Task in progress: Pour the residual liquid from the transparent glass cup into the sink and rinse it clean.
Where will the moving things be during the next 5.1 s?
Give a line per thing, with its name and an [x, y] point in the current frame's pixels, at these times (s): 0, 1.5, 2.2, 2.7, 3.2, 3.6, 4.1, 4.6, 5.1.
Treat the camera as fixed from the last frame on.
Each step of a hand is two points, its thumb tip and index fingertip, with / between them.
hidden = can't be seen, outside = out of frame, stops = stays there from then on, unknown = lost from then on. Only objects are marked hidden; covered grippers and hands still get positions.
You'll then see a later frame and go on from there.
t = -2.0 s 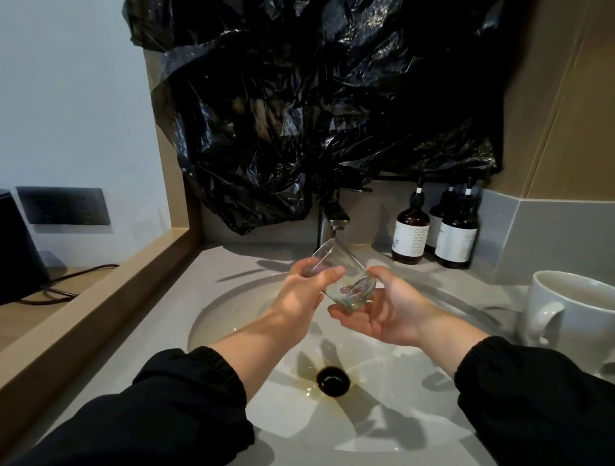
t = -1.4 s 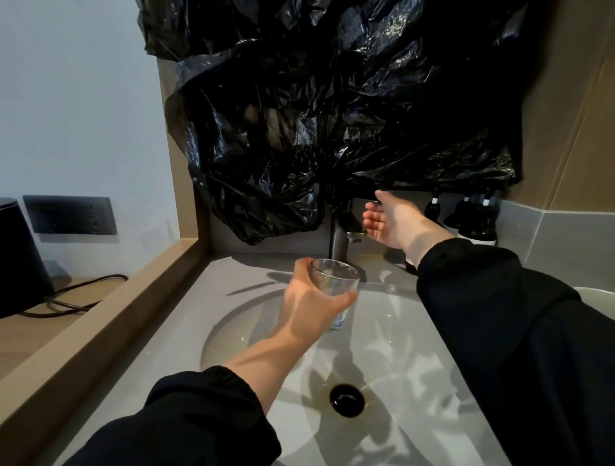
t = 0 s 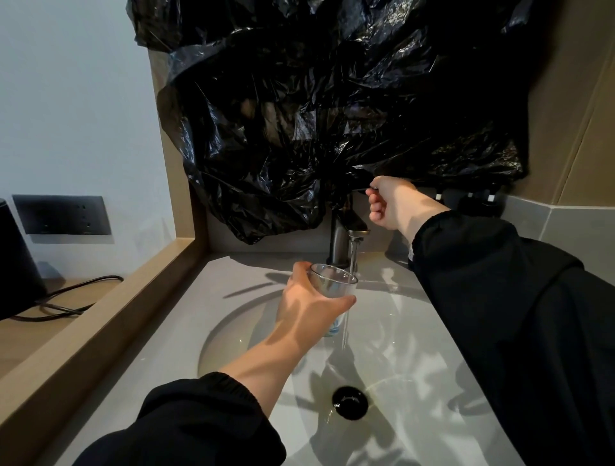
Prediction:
transparent glass cup: [332, 296] [364, 289] [350, 298] [352, 293] [349, 291] [365, 289] [366, 293] [341, 292] [352, 291]
left hand: [352, 294]/[316, 263] [362, 295]/[337, 267] [333, 268]/[325, 270] [332, 268]/[329, 274] [328, 265]/[328, 280] [359, 282]/[339, 261] [348, 272]/[340, 267] [320, 267]/[328, 291] [340, 301]/[344, 274]
right hand: [373, 189]/[367, 194] [377, 264]/[363, 289] [358, 275]/[354, 297] [362, 268]/[350, 295] [357, 275]/[355, 266] [379, 268]/[371, 290] [374, 269]/[368, 291] [344, 296]/[351, 259] [349, 281]/[355, 256]

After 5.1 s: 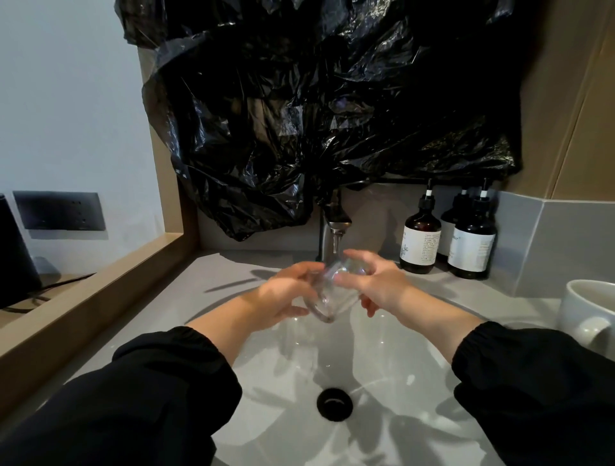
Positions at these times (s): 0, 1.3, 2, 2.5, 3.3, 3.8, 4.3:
transparent glass cup: [335, 286] [335, 292] [348, 284] [332, 291] [337, 284] [328, 294] [327, 301]
left hand: [321, 296]/[329, 269] [321, 302]/[331, 256] [339, 287]/[323, 248] [337, 326]/[320, 258] [319, 307]/[322, 255] [281, 304]/[318, 274] [280, 302]/[316, 286]
right hand: [331, 275]/[339, 250] [338, 271]/[338, 280] [368, 275]/[354, 296] [334, 261]/[346, 283] [361, 254]/[343, 277] [371, 241]/[365, 248] [354, 193]/[360, 170]

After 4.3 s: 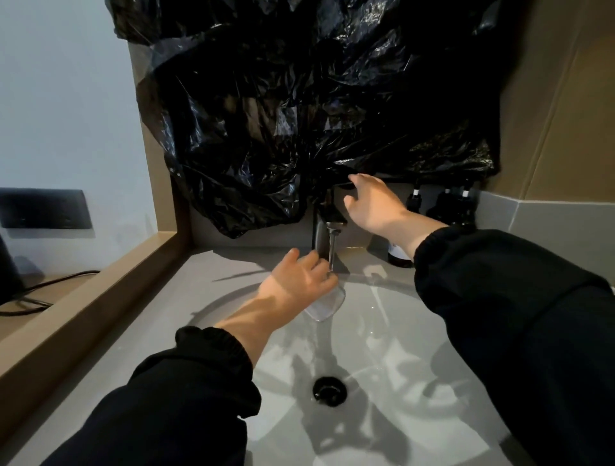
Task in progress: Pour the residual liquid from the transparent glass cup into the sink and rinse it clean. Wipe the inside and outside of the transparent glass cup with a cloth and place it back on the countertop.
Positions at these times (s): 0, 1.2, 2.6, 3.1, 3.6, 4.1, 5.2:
transparent glass cup: [322, 296] [484, 285] [541, 324] [353, 294] [322, 304] [321, 326] [322, 340]
dark brown cloth: hidden hidden outside [424, 283] [375, 313] [365, 325] [358, 339]
left hand: [278, 298]/[311, 281] [518, 320]/[455, 252] [596, 372]/[520, 294] [379, 298]/[355, 292] [329, 271]/[330, 297] [319, 269]/[335, 313] [325, 276]/[332, 317]
right hand: [348, 193]/[353, 170] [607, 220]/[593, 180] outside [398, 252]/[396, 246] [347, 311]/[340, 273] [352, 309]/[334, 291] [335, 326]/[326, 315]

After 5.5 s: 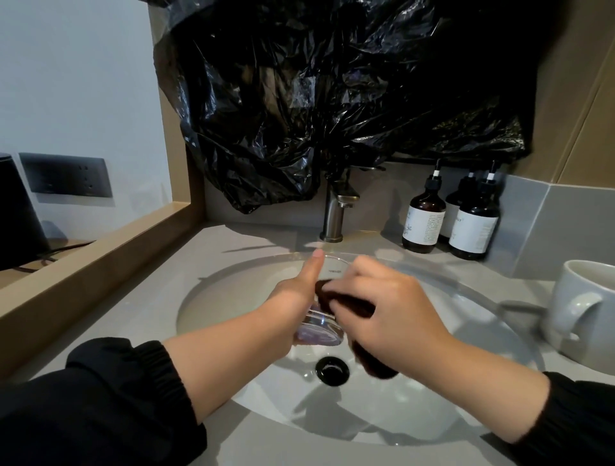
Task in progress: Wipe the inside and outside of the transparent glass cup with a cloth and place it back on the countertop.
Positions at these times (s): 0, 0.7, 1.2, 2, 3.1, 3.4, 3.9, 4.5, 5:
transparent glass cup: [323, 306] [332, 300] [340, 310] [351, 319] [332, 288] [336, 287] [340, 282] [350, 307] [345, 303]
dark brown cloth: [360, 315] [396, 313] [432, 340] [439, 342] [368, 308] [373, 314] [413, 329] [436, 346] [419, 330]
left hand: [320, 247]/[330, 293] [329, 249]/[342, 299] [348, 257]/[359, 308] [372, 289]/[365, 307] [337, 246]/[347, 290] [337, 248]/[349, 293] [336, 247]/[349, 284] [345, 266]/[363, 299] [348, 256]/[352, 286]
right hand: [329, 297]/[317, 289] [369, 267]/[358, 262] [372, 292]/[363, 277] [372, 284]/[375, 287] [349, 305]/[334, 288] [355, 308]/[341, 294] [393, 260]/[380, 253] [377, 288]/[373, 284] [378, 252]/[376, 241]

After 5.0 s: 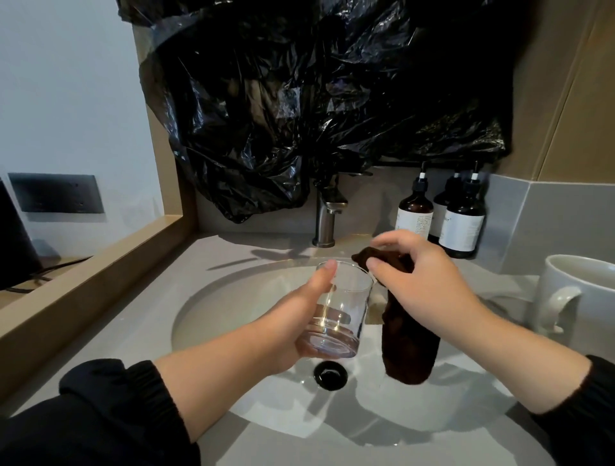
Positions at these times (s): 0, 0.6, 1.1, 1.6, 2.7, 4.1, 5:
transparent glass cup: [337, 308] [335, 309] [324, 300] [332, 307] [346, 309] [328, 291] [340, 305]
dark brown cloth: [408, 331] [395, 347] [390, 359] [397, 343] [435, 346] [366, 308] [428, 350]
left hand: [337, 262]/[343, 291] [319, 254]/[337, 292] [326, 253]/[332, 291] [341, 263]/[345, 294] [345, 264]/[351, 281] [318, 252]/[335, 290] [338, 262]/[363, 303]
right hand: [365, 257]/[363, 246] [349, 280]/[336, 263] [345, 308]/[328, 294] [367, 282]/[357, 269] [372, 284]/[372, 285] [349, 311]/[342, 305] [367, 287]/[373, 293]

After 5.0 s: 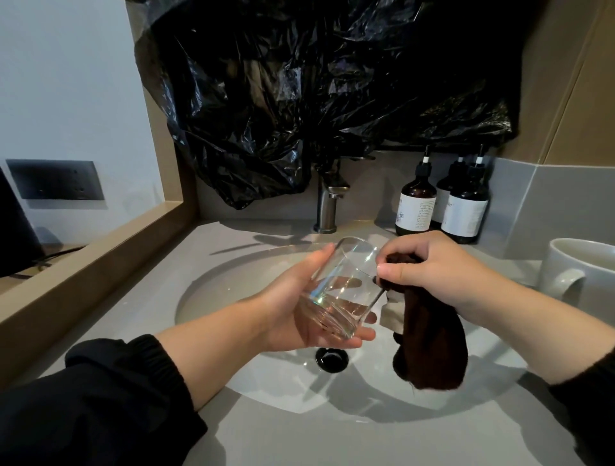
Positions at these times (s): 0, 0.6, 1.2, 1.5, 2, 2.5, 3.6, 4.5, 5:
transparent glass cup: [342, 288] [353, 293] [339, 287] [326, 277] [327, 277] [333, 284] [345, 256] [333, 316] [355, 317]
dark brown cloth: [430, 331] [425, 339] [400, 299] [371, 325] [404, 330] [418, 307] [400, 350] [398, 327] [404, 318]
left hand: [340, 246]/[364, 287] [362, 260]/[351, 265] [335, 247]/[341, 278] [316, 237]/[338, 276] [310, 236]/[342, 276] [322, 241]/[347, 282] [371, 299]/[345, 245] [364, 325]/[335, 306] [375, 343]/[354, 292]
right hand: [369, 271]/[375, 276] [358, 270]/[362, 276] [371, 241]/[376, 222] [336, 306]/[333, 299] [368, 282]/[367, 276] [385, 250]/[376, 235] [374, 270]/[376, 282] [360, 304]/[350, 303] [367, 268]/[356, 270]

